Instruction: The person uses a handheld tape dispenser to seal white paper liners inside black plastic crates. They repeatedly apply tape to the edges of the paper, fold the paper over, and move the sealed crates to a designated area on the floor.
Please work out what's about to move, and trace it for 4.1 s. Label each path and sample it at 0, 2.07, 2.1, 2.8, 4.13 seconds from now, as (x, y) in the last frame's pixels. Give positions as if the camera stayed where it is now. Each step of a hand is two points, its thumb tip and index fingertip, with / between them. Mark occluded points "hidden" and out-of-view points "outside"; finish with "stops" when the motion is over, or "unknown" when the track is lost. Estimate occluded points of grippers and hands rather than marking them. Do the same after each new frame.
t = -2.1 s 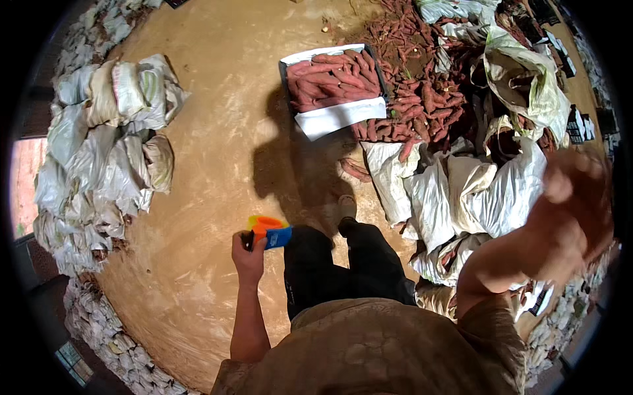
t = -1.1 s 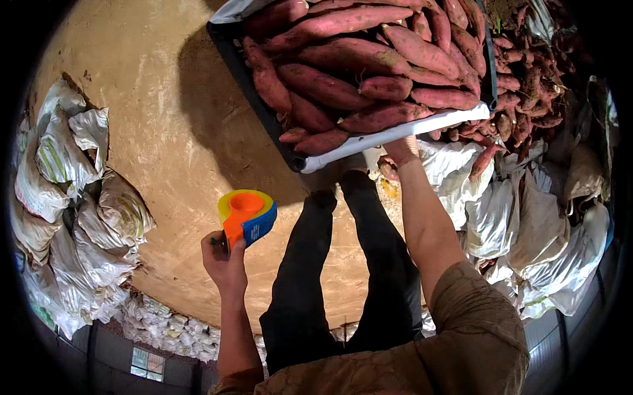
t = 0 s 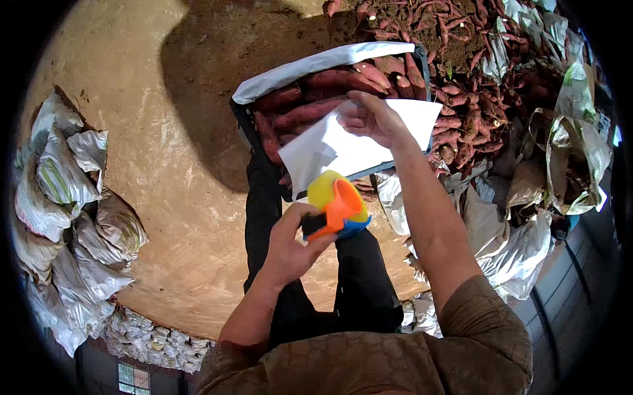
orange and blue tape dispenser: (338, 207) (287, 192) (283, 197) (313, 120) (324, 186)
white paper liner: (351, 143) (344, 118) (342, 118) (362, 111) (346, 118)
left hand: (331, 238)/(318, 214) (281, 219)/(269, 202) (282, 226)/(269, 208) (265, 154)/(235, 115) (289, 177)/(285, 159)
right hand: (363, 96)/(350, 96) (404, 135)/(395, 129) (400, 135)/(392, 130) (382, 157)/(377, 144) (345, 230)/(340, 181)

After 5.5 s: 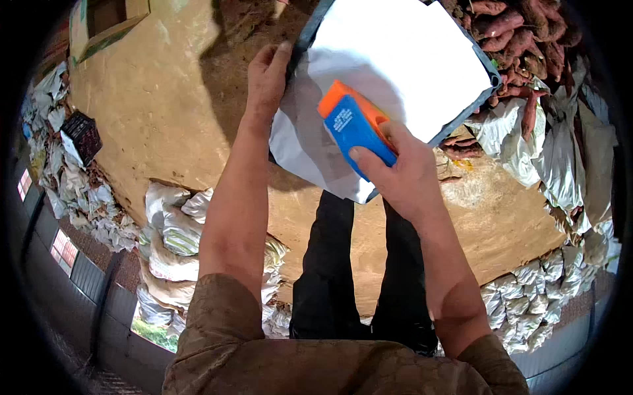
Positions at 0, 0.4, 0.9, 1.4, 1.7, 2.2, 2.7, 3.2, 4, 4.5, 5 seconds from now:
orange and blue tape dispenser: (358, 128) (423, 190) (429, 157) (423, 170) (426, 169) (414, 167) (413, 171) (402, 178) (369, 200) (411, 243) (372, 291)
left hand: (286, 49)/(288, 53) (283, 48)/(286, 55) (281, 44)/(287, 53) (281, 46)/(286, 52) (314, 41)/(308, 31) (439, 55)/(444, 34) (452, 43)/(459, 25) (468, 71)/(459, 49) (385, 11)/(384, 4) (317, 200)/(322, 191) (336, 284)/(358, 269)
right hand: (359, 153)/(379, 137) (420, 217)/(436, 182) (426, 157)/(435, 146) (422, 148)/(421, 145) (422, 147)/(423, 149) (415, 146)/(412, 145) (414, 147)/(411, 148) (403, 161)/(403, 160) (371, 182)/(368, 180) (419, 262)/(426, 235) (394, 312)/(385, 292)

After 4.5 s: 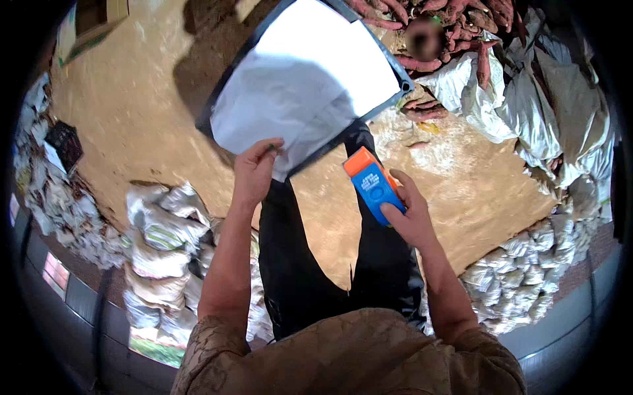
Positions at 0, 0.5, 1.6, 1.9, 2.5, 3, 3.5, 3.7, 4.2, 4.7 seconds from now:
orange and blue tape dispenser: (375, 186) (339, 236) (247, 161) (245, 155) (392, 45) (385, 16) (388, 31) (396, 38) (415, 38) (464, 221)
left hand: (275, 148)/(280, 142) (301, 232)/(323, 218) (245, 146)/(249, 137) (244, 148)/(255, 144) (239, 153)/(250, 148) (237, 154)/(246, 148) (238, 154)/(247, 148) (240, 152)/(249, 146) (243, 148)/(252, 149) (263, 140)/(267, 140)
right hand: (386, 204)/(390, 177) (366, 258)/(352, 233) (249, 167)/(250, 148) (248, 163)/(246, 145) (413, 61)/(396, 37) (378, 27)/(370, 10) (372, 35)/(379, 29) (383, 41)/(388, 40) (405, 46)/(412, 39) (460, 225)/(466, 220)

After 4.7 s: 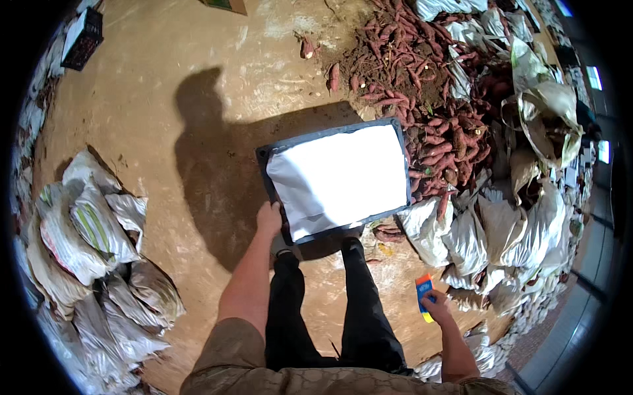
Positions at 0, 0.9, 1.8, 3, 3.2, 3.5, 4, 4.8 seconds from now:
orange and blue tape dispenser: (425, 297) (401, 305) hidden hidden hidden hidden hidden hidden
left hand: (276, 203)/(273, 206) (234, 343)/(235, 348) unknown
right hand: (423, 299)/(426, 297) (399, 314)/(400, 299) unknown

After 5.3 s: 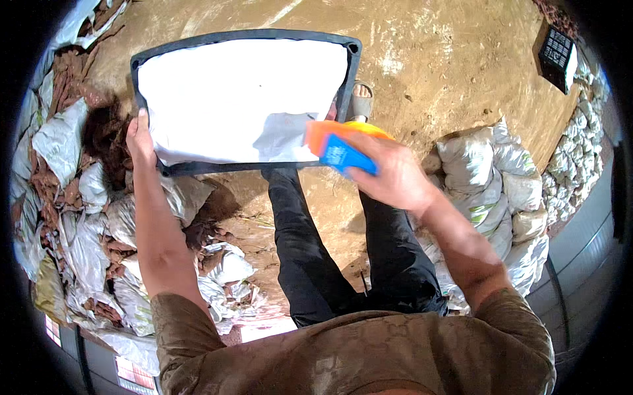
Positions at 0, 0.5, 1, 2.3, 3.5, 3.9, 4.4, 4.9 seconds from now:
orange and blue tape dispenser: (344, 149) (354, 119) (354, 133) (265, 223) (245, 36) (246, 2) (267, 11) outside
left hand: (141, 114)/(148, 118) (138, 114)/(146, 121) (139, 114)/(147, 119) (256, 205)/(258, 197) (253, 164)/(262, 159) (255, 163)/(261, 155) (251, 164)/(263, 157) (244, 161)/(261, 161)
right hand: (352, 168)/(347, 134) (347, 111)/(351, 97) (339, 131)/(348, 120) (291, 245)/(256, 213) (273, 25)/(238, 27) (252, 24)/(239, 18) (258, 35)/(262, 23) (274, 32)/(264, 29)

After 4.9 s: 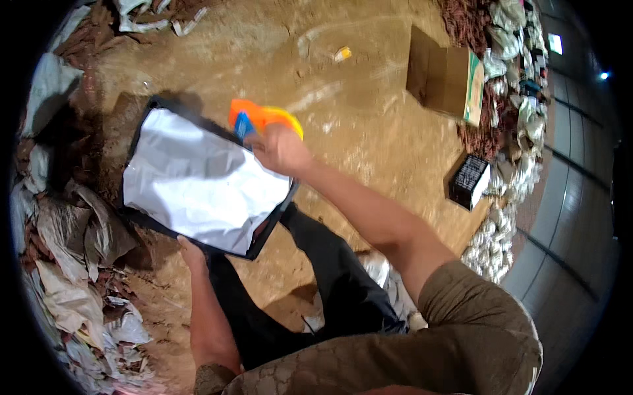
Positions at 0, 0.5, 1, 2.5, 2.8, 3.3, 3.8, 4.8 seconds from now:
orange and blue tape dispenser: (259, 122) (278, 204) (399, 220) (486, 155) (490, 97) (508, 51) (503, 44) outside
left hand: (178, 237)/(188, 243) (193, 242)/(203, 237) (220, 277)/(226, 279) outside outside outside outside outside
right hand: (252, 151)/(246, 145) (288, 234)/(277, 224) (400, 240)/(396, 222) (488, 151)/(482, 145) (492, 94)/(486, 89) (509, 50)/(504, 47) (504, 43)/(500, 41) (529, 1)/outside

